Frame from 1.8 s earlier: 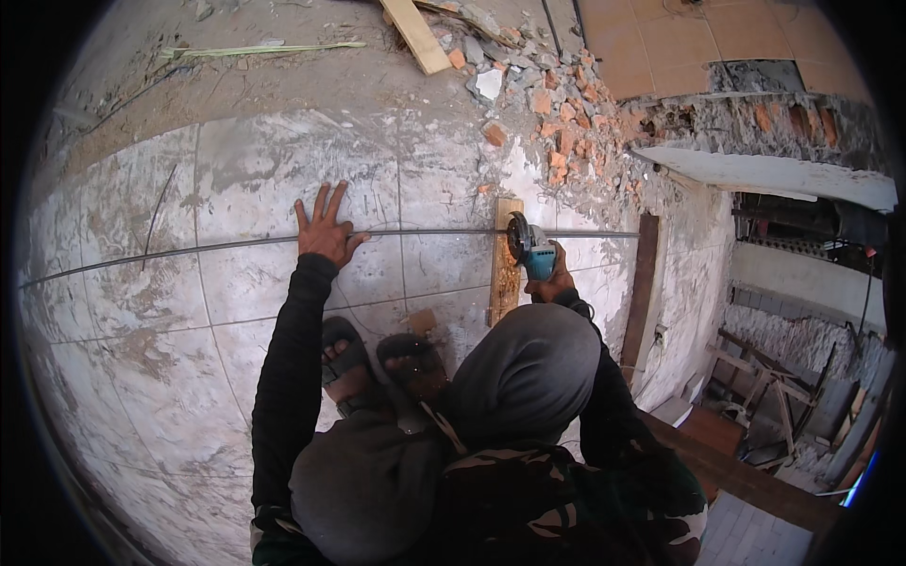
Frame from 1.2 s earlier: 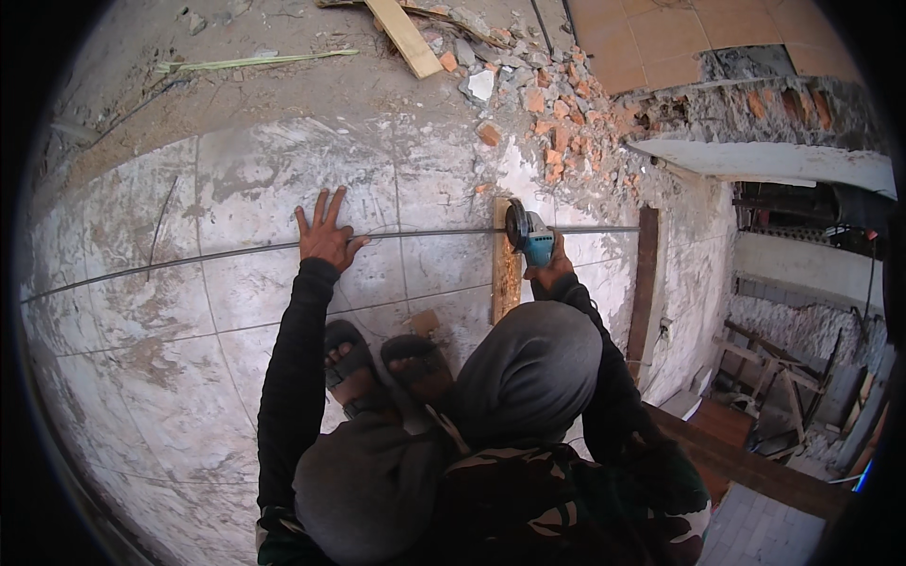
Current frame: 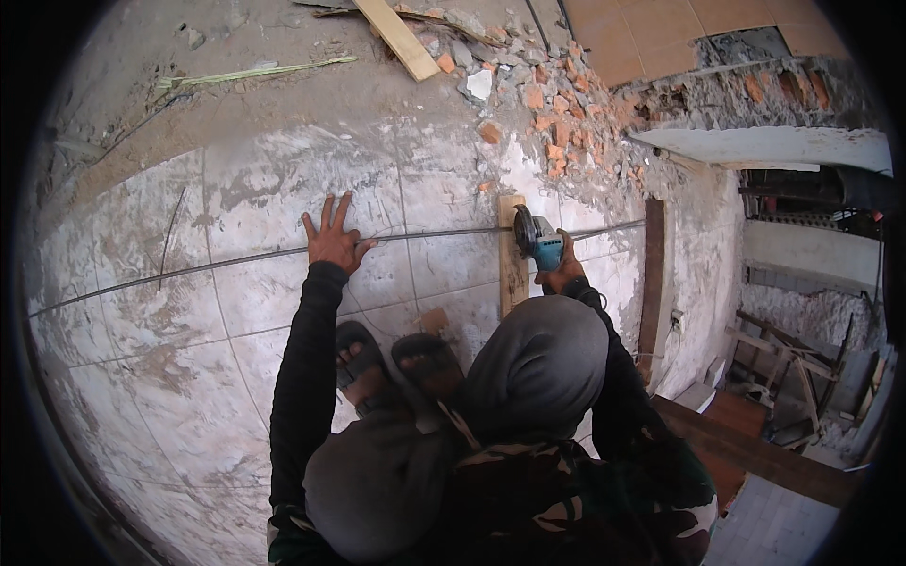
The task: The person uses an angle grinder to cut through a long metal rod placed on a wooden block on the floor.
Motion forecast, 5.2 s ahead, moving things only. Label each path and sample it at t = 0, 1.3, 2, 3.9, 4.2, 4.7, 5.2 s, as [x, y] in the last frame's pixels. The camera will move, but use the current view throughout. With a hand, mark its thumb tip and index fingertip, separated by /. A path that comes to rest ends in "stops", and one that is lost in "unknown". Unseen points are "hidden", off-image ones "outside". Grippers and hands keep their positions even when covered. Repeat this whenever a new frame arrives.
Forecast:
teal angle grinder: [541, 242] [596, 354] [589, 358] [585, 319] [579, 326] [573, 327] [571, 332]
long metal rod: [269, 255] [359, 221] [324, 228] [281, 211] [281, 212] [272, 214] [265, 215]
left hand: [371, 243]/[352, 243] [466, 198]/[477, 166] [298, 223]/[290, 225] [261, 214]/[263, 211] [250, 213]/[252, 209] [247, 215]/[246, 212] [239, 215]/[240, 212]
right hand: [538, 275]/[564, 233] [579, 365]/[607, 360] [571, 366]/[596, 362] [576, 325]/[569, 325] [576, 326]/[567, 324] [574, 326]/[559, 328] [567, 331]/[567, 342]

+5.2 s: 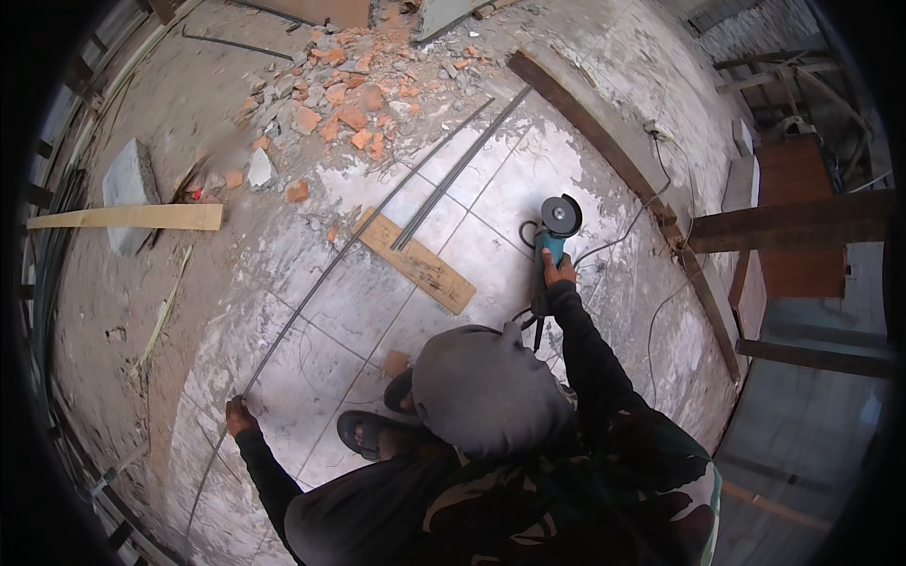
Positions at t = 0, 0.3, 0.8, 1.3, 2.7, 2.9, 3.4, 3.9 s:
long metal rod: [251, 388] [252, 385] [252, 379] [361, 230] [195, 557] [199, 553] [171, 564] [182, 554]
left hand: [241, 400]/[240, 397] [242, 397]/[242, 394] [242, 394]/[240, 390] [240, 384]/[237, 380] [212, 525]/[219, 543] [196, 510]/[198, 494] [152, 522]/[163, 527] [163, 489]/[172, 497]
right hand: [543, 250]/[557, 256] [532, 262]/[563, 262] [531, 271]/[563, 267] [521, 275]/[561, 271] [251, 377]/[263, 356] [279, 382]/[300, 358] [305, 328]/[323, 309] [311, 350]/[332, 330]

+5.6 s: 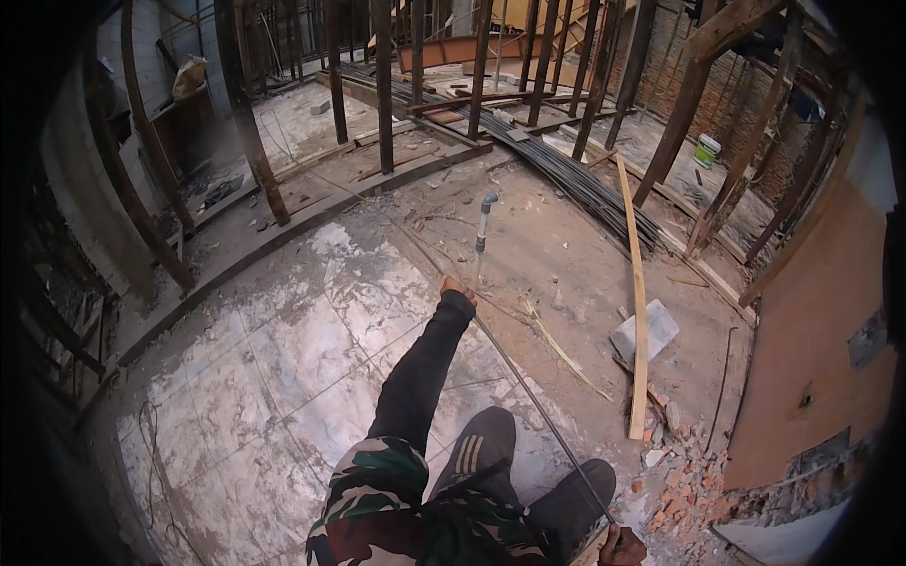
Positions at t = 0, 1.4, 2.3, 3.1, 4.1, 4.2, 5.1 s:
long metal rod: [456, 293] [375, 304] [400, 360] [482, 411] [452, 263] [438, 305] [450, 379]
left hand: [444, 272]/[458, 284] [355, 273]/[363, 282] [391, 340]/[400, 353] [420, 332]/[417, 341] [438, 222]/[447, 251] [419, 273]/[433, 297] [433, 348]/[451, 359]
right hand: [617, 525]/[616, 536] [578, 466]/[595, 481] [574, 536]/[580, 548] [577, 521]/[584, 525] [608, 471]/[612, 485] [618, 480]/[624, 496] [600, 519]/[613, 529]

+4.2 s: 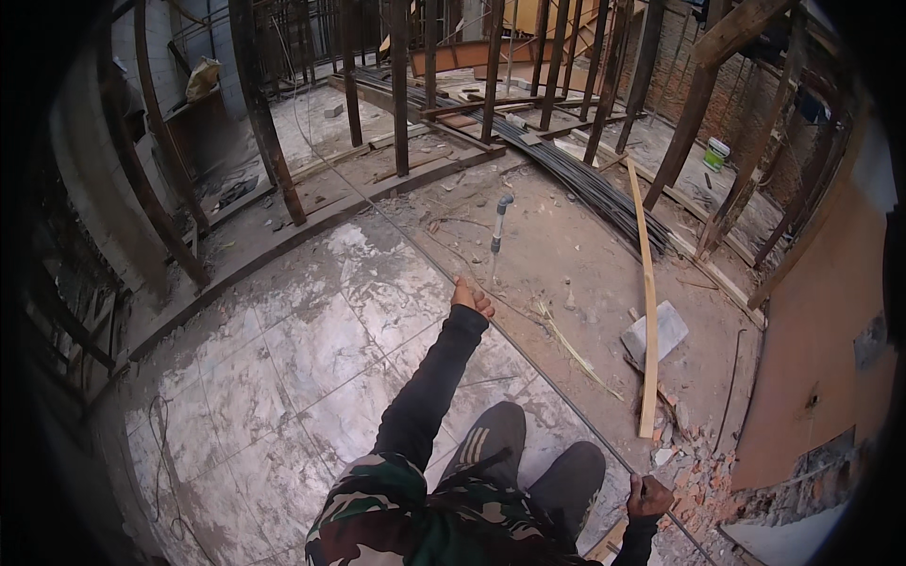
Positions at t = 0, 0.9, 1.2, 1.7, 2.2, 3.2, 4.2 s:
long metal rod: [474, 300] [481, 372] [536, 361] [536, 422] [551, 420] [582, 474] [544, 449]
short wooden block: [569, 558] [569, 558] [569, 558] [569, 558] [569, 558] [581, 541] [585, 546]
left hand: [454, 273]/[467, 295] [464, 346]/[481, 356] [515, 325]/[518, 345] [501, 420]/[498, 411] [532, 442]/[525, 436] [587, 467]/[592, 460] [558, 469]/[562, 469]
right hand: [637, 475]/[643, 492] [619, 515]/[631, 525] [635, 475]/[646, 484] [571, 499]/[576, 505] [579, 492]/[586, 492] [571, 558]/outside [568, 554]/[585, 565]

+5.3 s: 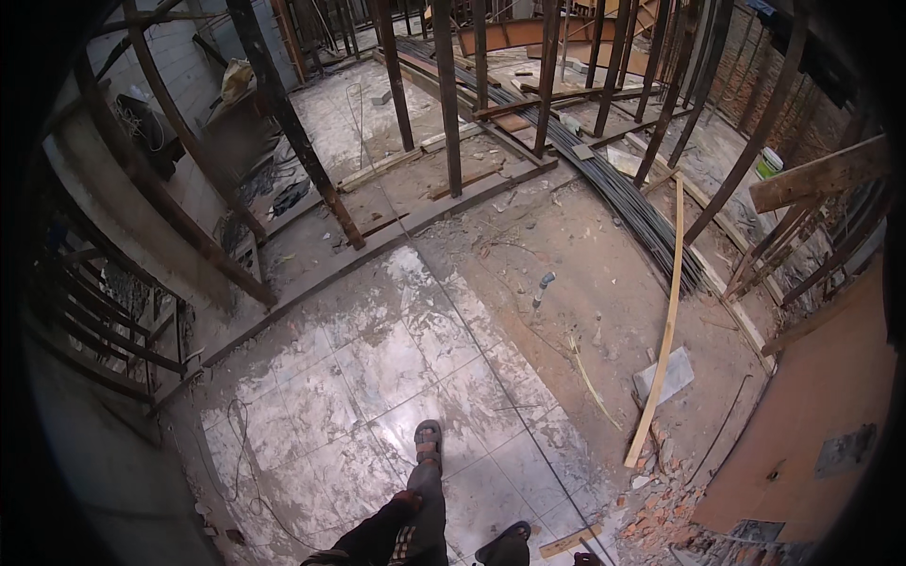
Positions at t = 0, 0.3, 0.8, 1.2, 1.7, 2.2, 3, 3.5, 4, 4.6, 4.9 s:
long metal rod: [478, 347] [478, 347] [478, 347] [478, 347] [478, 347] [478, 347] [478, 347] [370, 178] [372, 182] stops
thin metal rod: hidden [357, 117] [357, 117] [357, 117] [357, 117] [357, 117] [357, 117] [343, 137] [346, 144] [350, 136] [351, 134]
left hand: [421, 498]/[419, 496] [400, 462]/[399, 462] [354, 365]/[353, 369] [352, 268]/[353, 271] [347, 112]/[348, 115] [268, 75]/[251, 86] [259, 90]/[250, 100] stops
right hand: [576, 549]/[577, 551] [529, 484]/[528, 481] [506, 357]/[507, 361] [508, 227]/[510, 232] [406, 130]/[410, 133] [391, 137]/[394, 140] [374, 172]/[381, 176] [365, 175]/[374, 174] [370, 174]/[376, 174] [373, 164]/[379, 164] [379, 172]/[385, 171]

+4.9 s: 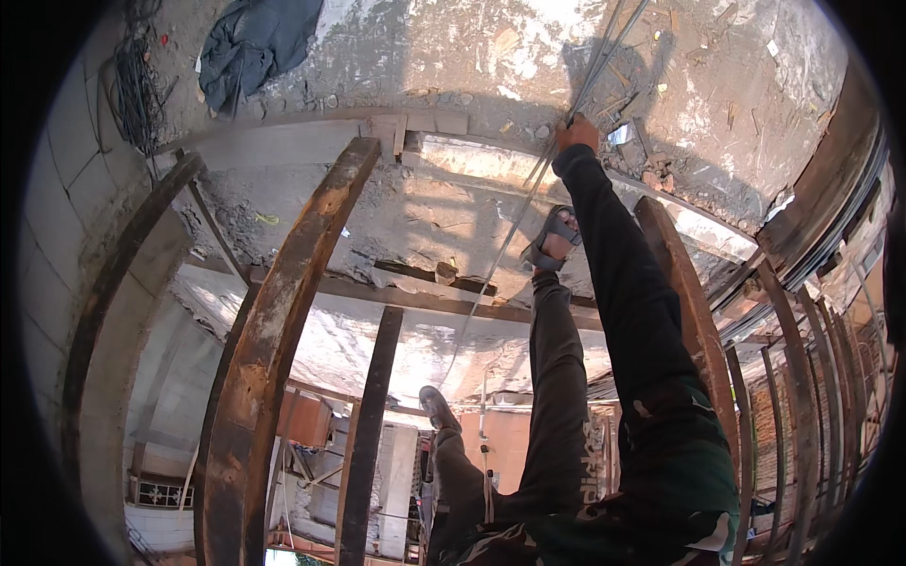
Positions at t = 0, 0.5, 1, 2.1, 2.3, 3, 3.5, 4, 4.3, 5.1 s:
long metal rod: [495, 262] [468, 232] [468, 232] [468, 232] [468, 232] [468, 232] [468, 232] [429, 395] [430, 388] [435, 389]
thin metal rod: [585, 92] [682, 176] [682, 176] hidden hidden hidden hidden hidden hidden hidden
right hand: [554, 121]/[572, 120] [558, 263]/[565, 260] [516, 508]/[524, 496] [394, 460]/[399, 456] [369, 455]/[372, 449] [354, 445]/[350, 440] [381, 451]/[376, 448] [416, 391]/[414, 388] [421, 391]/[420, 388] [426, 393]/[425, 391]

